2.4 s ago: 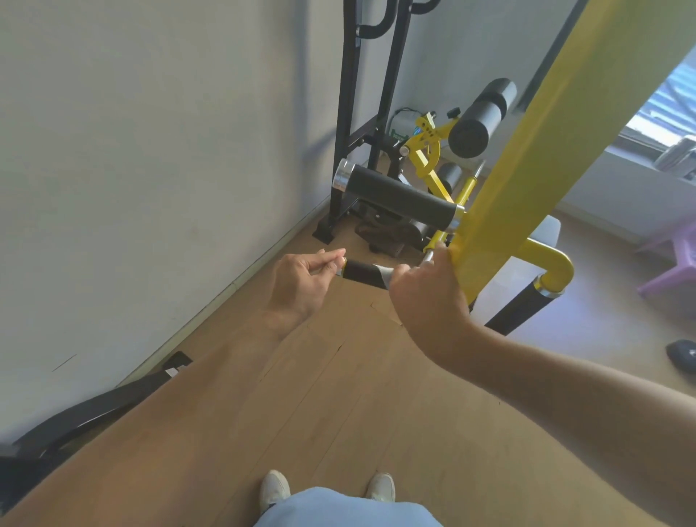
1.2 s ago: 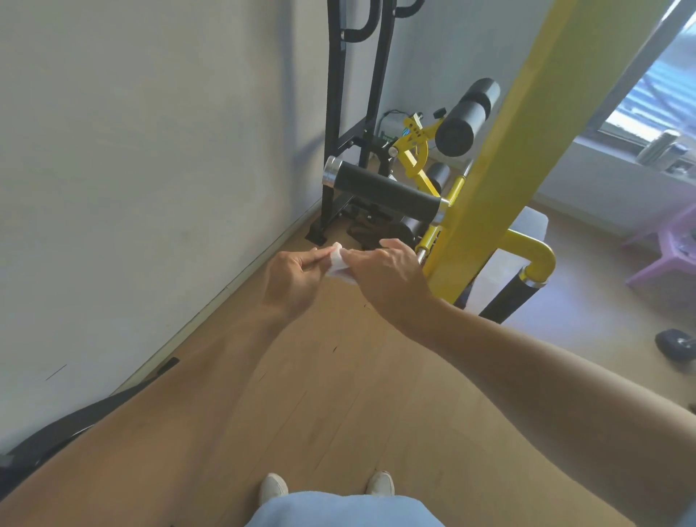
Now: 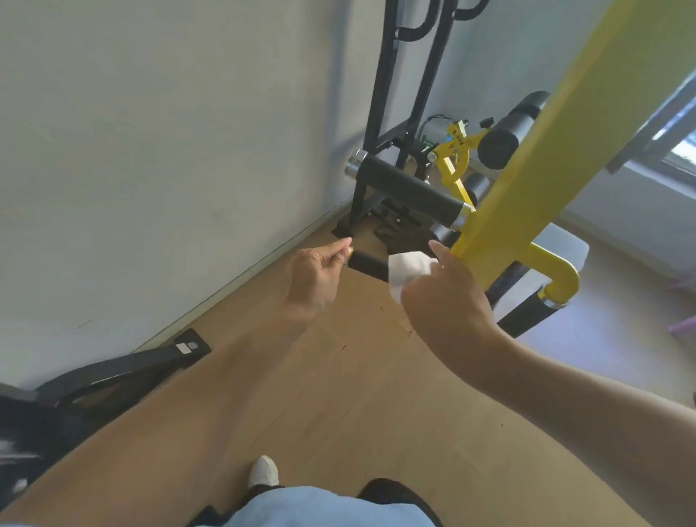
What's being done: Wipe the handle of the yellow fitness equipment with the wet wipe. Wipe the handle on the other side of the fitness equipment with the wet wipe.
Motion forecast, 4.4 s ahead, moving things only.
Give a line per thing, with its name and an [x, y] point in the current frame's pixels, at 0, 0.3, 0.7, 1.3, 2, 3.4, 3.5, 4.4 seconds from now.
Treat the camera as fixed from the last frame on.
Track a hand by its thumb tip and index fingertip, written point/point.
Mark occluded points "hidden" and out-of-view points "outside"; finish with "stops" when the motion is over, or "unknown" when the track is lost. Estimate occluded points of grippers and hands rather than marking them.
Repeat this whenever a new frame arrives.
white wet wipe: [407, 271] [360, 391] outside outside hidden hidden hidden hidden
left hand: [346, 247]/[347, 236] [322, 311]/[321, 301] outside outside unknown
right hand: [429, 302]/[414, 286] [370, 364]/[374, 366] outside outside unknown

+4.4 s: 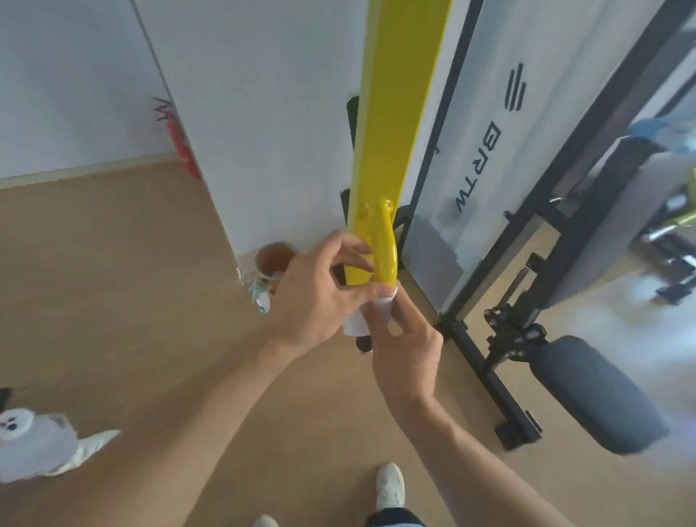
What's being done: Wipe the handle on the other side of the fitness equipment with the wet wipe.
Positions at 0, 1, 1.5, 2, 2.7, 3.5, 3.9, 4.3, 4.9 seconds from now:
white wet wipe: [368, 313] [361, 324] [368, 316] [368, 308] [380, 305] [388, 293] [382, 303] [387, 305] [314, 358]
left hand: [397, 290]/[370, 256] [394, 268]/[400, 232] [396, 271]/[401, 235] [394, 273]/[398, 237] [396, 271]/[399, 235] [404, 273]/[406, 233] [402, 275]/[405, 234] [406, 275]/[409, 236] [309, 294]/[300, 264]
right hand: [368, 298]/[376, 275] [369, 309]/[369, 316] [373, 306]/[374, 313] [374, 300]/[374, 305] [395, 299]/[385, 280] [382, 280]/[383, 281] [375, 295]/[383, 285] [381, 301]/[389, 291] [299, 342]/[307, 359]

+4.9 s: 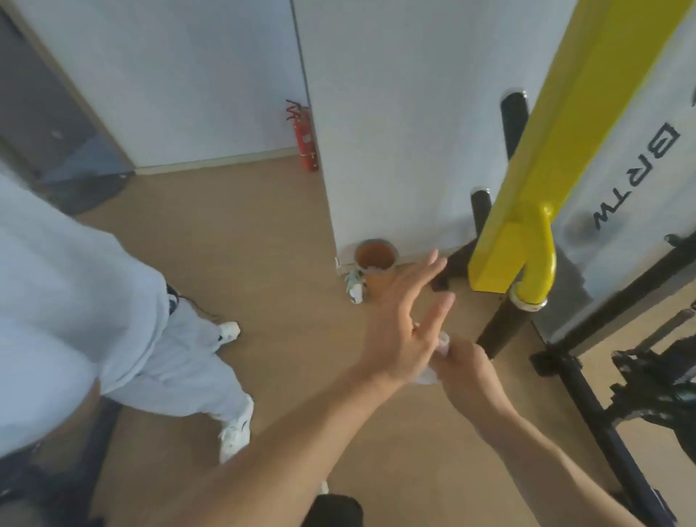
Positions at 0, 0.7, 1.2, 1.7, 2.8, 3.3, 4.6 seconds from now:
white wet wipe: [433, 359] [430, 208] [507, 50] [535, 105] [535, 145] [528, 111] [531, 153]
left hand: [447, 294]/[440, 262] [423, 196]/[432, 204] [514, 82]/[517, 75] [531, 96]/[545, 88] [532, 95]/[543, 96] [525, 92]/[536, 88] [526, 94]/[534, 88]
right hand: [421, 339]/[424, 357] [448, 203]/[428, 202] [502, 65]/[516, 34] [522, 104]/[549, 101] [533, 161]/[555, 146] [506, 114]/[535, 113] [534, 155]/[550, 155]

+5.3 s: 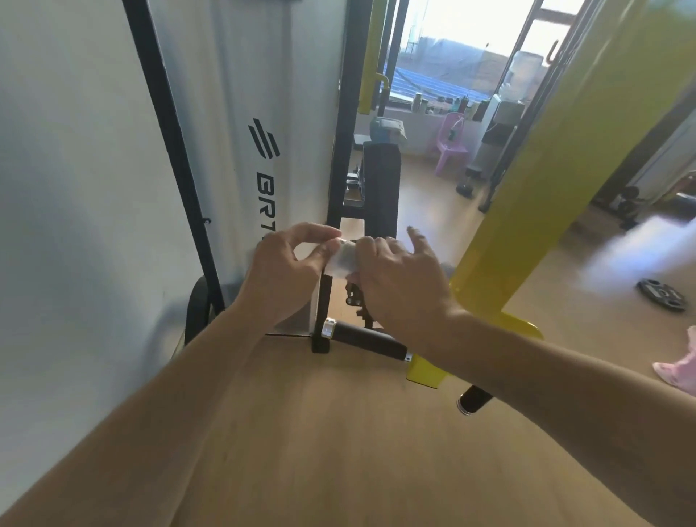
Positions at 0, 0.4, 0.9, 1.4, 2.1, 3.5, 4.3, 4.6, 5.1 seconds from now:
white wet wipe: [343, 260] [395, 275] [352, 314] [343, 332] [378, 343] [379, 353] [360, 341] [343, 337] [335, 337]
left hand: [335, 240]/[341, 230] [337, 242]/[339, 233] [301, 327]/[299, 318] [332, 319]/[335, 311] [333, 319]/[333, 317] [334, 320]/[334, 318] [339, 322]/[337, 320] [338, 323]/[337, 321] [337, 328]/[338, 324]
right hand: [356, 265]/[369, 248] [419, 269]/[404, 257] [355, 299]/[357, 288] [335, 323]/[347, 317] [391, 343]/[389, 345] [391, 344]/[389, 344] [374, 337]/[369, 333] [356, 335]/[359, 338] [348, 334]/[348, 331]

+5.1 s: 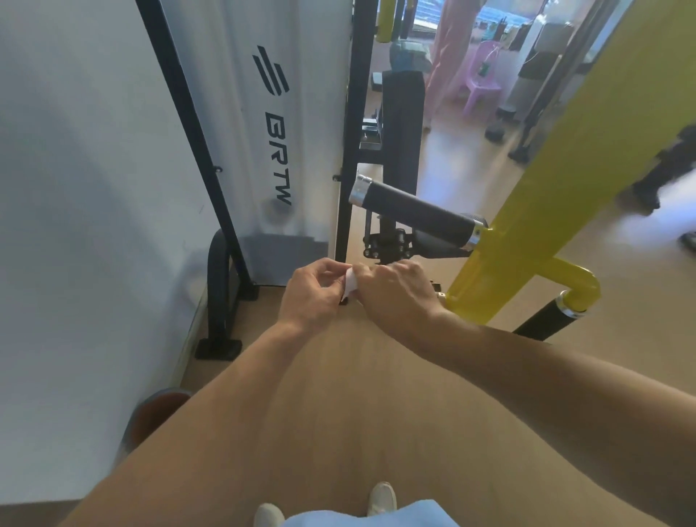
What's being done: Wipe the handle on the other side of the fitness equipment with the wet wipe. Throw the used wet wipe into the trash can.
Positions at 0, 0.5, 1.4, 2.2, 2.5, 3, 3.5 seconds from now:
white wet wipe: [350, 283] [392, 154] [372, 192] [264, 272] [200, 409] [165, 447] [150, 428]
left hand: [352, 273]/[353, 270] [335, 196]/[337, 190] [346, 168]/[351, 166] [252, 294]/[256, 287] [173, 438]/[171, 432] [120, 487]/[122, 483] [124, 448]/[124, 447]
right hand: [363, 279]/[364, 276] [421, 142]/[398, 140] [402, 193]/[396, 179] [269, 241]/[250, 233] [181, 396]/[193, 405] [157, 461]/[170, 440] [158, 426]/[153, 425]

